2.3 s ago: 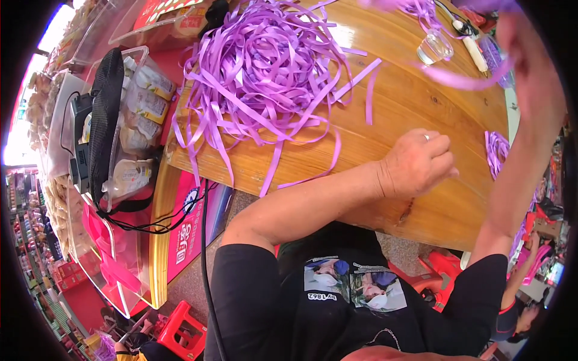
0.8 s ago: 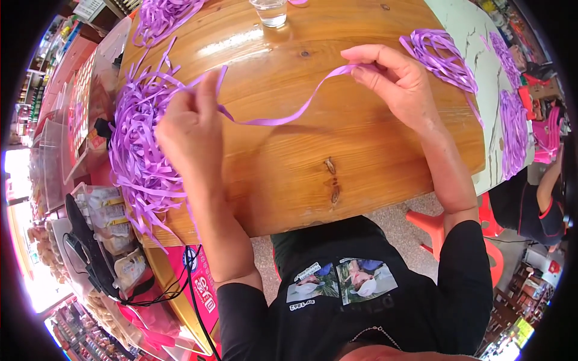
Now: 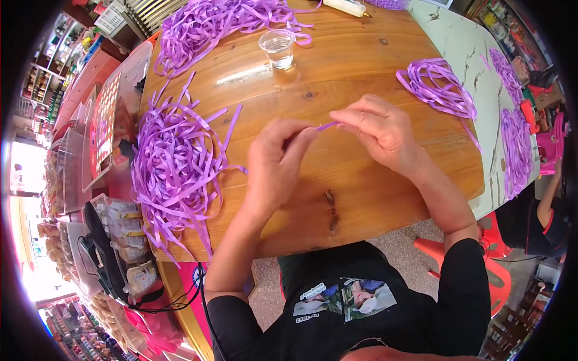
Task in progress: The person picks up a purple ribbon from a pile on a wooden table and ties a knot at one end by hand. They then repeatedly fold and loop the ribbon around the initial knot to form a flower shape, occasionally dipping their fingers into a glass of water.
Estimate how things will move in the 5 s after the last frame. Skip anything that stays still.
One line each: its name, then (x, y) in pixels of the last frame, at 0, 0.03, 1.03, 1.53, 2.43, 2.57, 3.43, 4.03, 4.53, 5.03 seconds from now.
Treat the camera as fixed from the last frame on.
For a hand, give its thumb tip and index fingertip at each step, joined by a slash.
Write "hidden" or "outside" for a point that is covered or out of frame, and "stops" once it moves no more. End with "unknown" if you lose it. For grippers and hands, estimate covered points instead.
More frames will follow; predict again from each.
purple ribbon strand with clasp ends: (323, 127) (320, 126) (336, 123) (329, 130) (314, 161) (315, 166) (312, 140) (308, 193) stops
left hand: (312, 129)/(308, 118) (302, 133)/(296, 121) (326, 135)/(324, 131) (331, 134)/(330, 126) (324, 132)/(328, 136) (324, 133)/(329, 138) (329, 133)/(327, 128) (328, 136)/(329, 131) (333, 136)/(332, 133) (329, 133)/(327, 127)
right hand: (348, 128)/(338, 115) (349, 127)/(340, 113) (351, 118)/(342, 110) (347, 123)/(336, 114) (346, 135)/(339, 125) (346, 140)/(342, 134) (342, 135)/(327, 121) (339, 145)/(331, 129) (349, 133)/(341, 118) (343, 133)/(343, 125)

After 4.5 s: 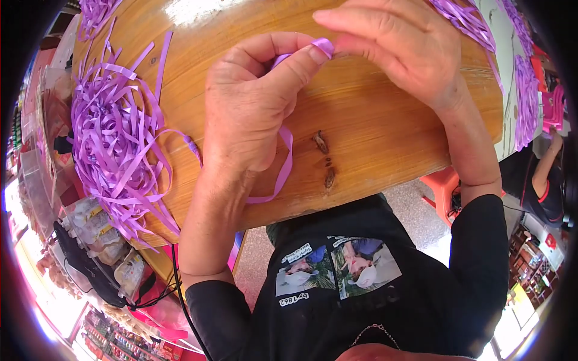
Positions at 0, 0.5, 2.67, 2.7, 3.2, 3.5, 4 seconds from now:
purple ribbon strand with clasp ends: (288, 158) (290, 157) (295, 146) (295, 147) (295, 147) (295, 144) (283, 145)
left hand: (322, 49)/(320, 45) (315, 44)/(310, 36) (307, 51)/(314, 44) (307, 51)/(313, 44) (303, 57)/(306, 47) (309, 63)/(307, 52) (274, 49)/(277, 44)
right hand: (355, 43)/(341, 15) (346, 43)/(346, 28) (367, 23)/(365, 17) (366, 23)/(365, 17) (370, 15)/outside (359, 53)/(356, 37) (370, 25)/outside

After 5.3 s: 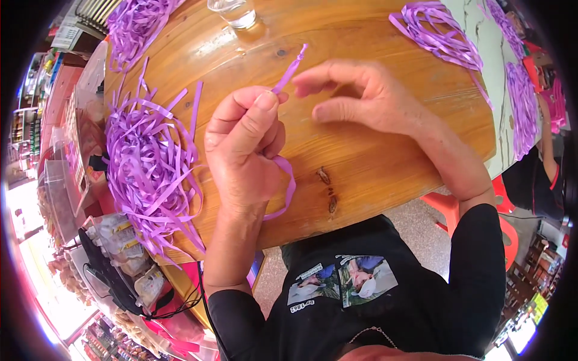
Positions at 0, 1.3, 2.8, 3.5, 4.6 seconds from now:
purple ribbon strand with clasp ends: (291, 180) (261, 117) (330, 158) (318, 160) (270, 98)
left hand: (261, 97)/(274, 97) (335, 112)/(329, 90) (335, 92)/(350, 95) (324, 100)/(327, 99) (333, 100)/(329, 93)
right hand: (319, 114)/(299, 88) (348, 103)/(331, 93) (367, 95)/(358, 82) (362, 103)/(349, 77) (353, 103)/(334, 84)

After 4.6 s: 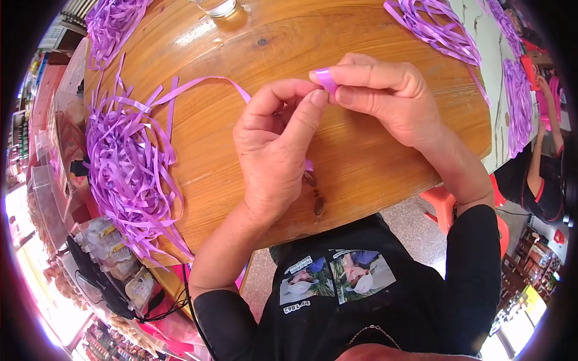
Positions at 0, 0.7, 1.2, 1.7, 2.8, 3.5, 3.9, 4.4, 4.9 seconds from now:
purple ribbon strand with clasp ends: (246, 96) (243, 102) (247, 101) (246, 102) (311, 156) (308, 157) (295, 118) (243, 97) (237, 101)
left hand: (318, 97)/(314, 89) (327, 102)/(329, 92) (325, 104)/(322, 100) (322, 105)/(320, 102) (312, 89)/(321, 85) (328, 107)/(327, 94) (328, 113)/(325, 99) (313, 103)/(314, 98) (319, 113)/(317, 111)
right hand: (341, 100)/(319, 78) (343, 107)/(330, 84) (353, 112)/(336, 93) (353, 96)/(343, 72) (342, 94)/(340, 84) (358, 96)/(354, 90) (359, 94)/(354, 90) (358, 85)/(344, 59) (352, 115)/(345, 92)

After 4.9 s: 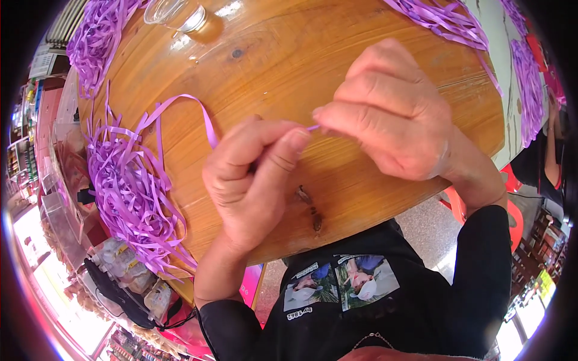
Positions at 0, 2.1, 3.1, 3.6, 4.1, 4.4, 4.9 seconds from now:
purple ribbon strand with clasp ends: (211, 135) (252, 207) (349, 141) (354, 176) (305, 220) (252, 234) (305, 290)
left hand: (303, 135)/(301, 133) (226, 226)/(217, 217) (112, 249)/(110, 236) (123, 208)/(131, 205) (185, 215)/(190, 191) (210, 226)/(220, 207) (227, 230)/(243, 216)
right hand: (344, 133)/(330, 110) (320, 184)/(304, 171) (524, 92)/(525, 84) (529, 72)/(523, 59) (482, 56)/(450, 15) (276, 207)/(231, 182) (256, 223)/(236, 216)

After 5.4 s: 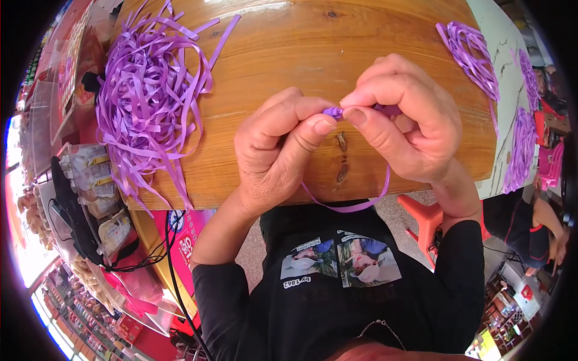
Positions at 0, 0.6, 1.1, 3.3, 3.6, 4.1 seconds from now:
purple ribbon strand with clasp ends: (348, 208) (337, 203) (342, 196) (342, 173) (341, 173) (339, 168)
right hand: (355, 111)/(357, 101) (355, 111)/(339, 79) (357, 109)/(350, 76) (347, 121)/(345, 101) (347, 122)/(345, 100) (345, 128)/(346, 101)

